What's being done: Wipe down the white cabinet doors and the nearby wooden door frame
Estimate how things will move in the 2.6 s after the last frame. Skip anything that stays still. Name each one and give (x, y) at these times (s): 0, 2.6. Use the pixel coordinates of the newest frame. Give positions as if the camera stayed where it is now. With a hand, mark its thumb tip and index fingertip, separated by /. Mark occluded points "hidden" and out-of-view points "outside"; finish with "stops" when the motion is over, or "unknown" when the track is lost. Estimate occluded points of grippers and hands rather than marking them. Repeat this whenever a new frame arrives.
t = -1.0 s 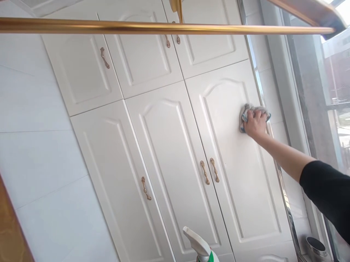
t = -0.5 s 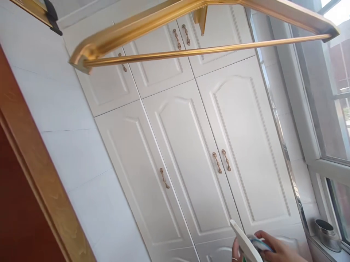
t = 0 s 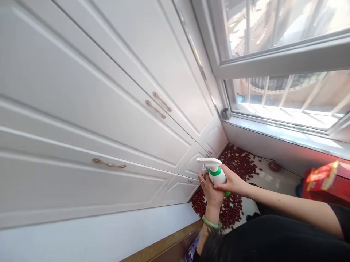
left hand: (221, 182)/(212, 171) outside

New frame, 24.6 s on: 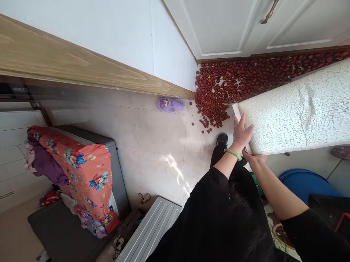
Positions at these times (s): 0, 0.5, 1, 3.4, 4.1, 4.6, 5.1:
white plastic step stool: (298, 114) (312, 95) outside hidden hidden hidden hidden
left hand: (255, 124)/(245, 112) (256, 116)/(251, 104) (333, 202)/outside unknown

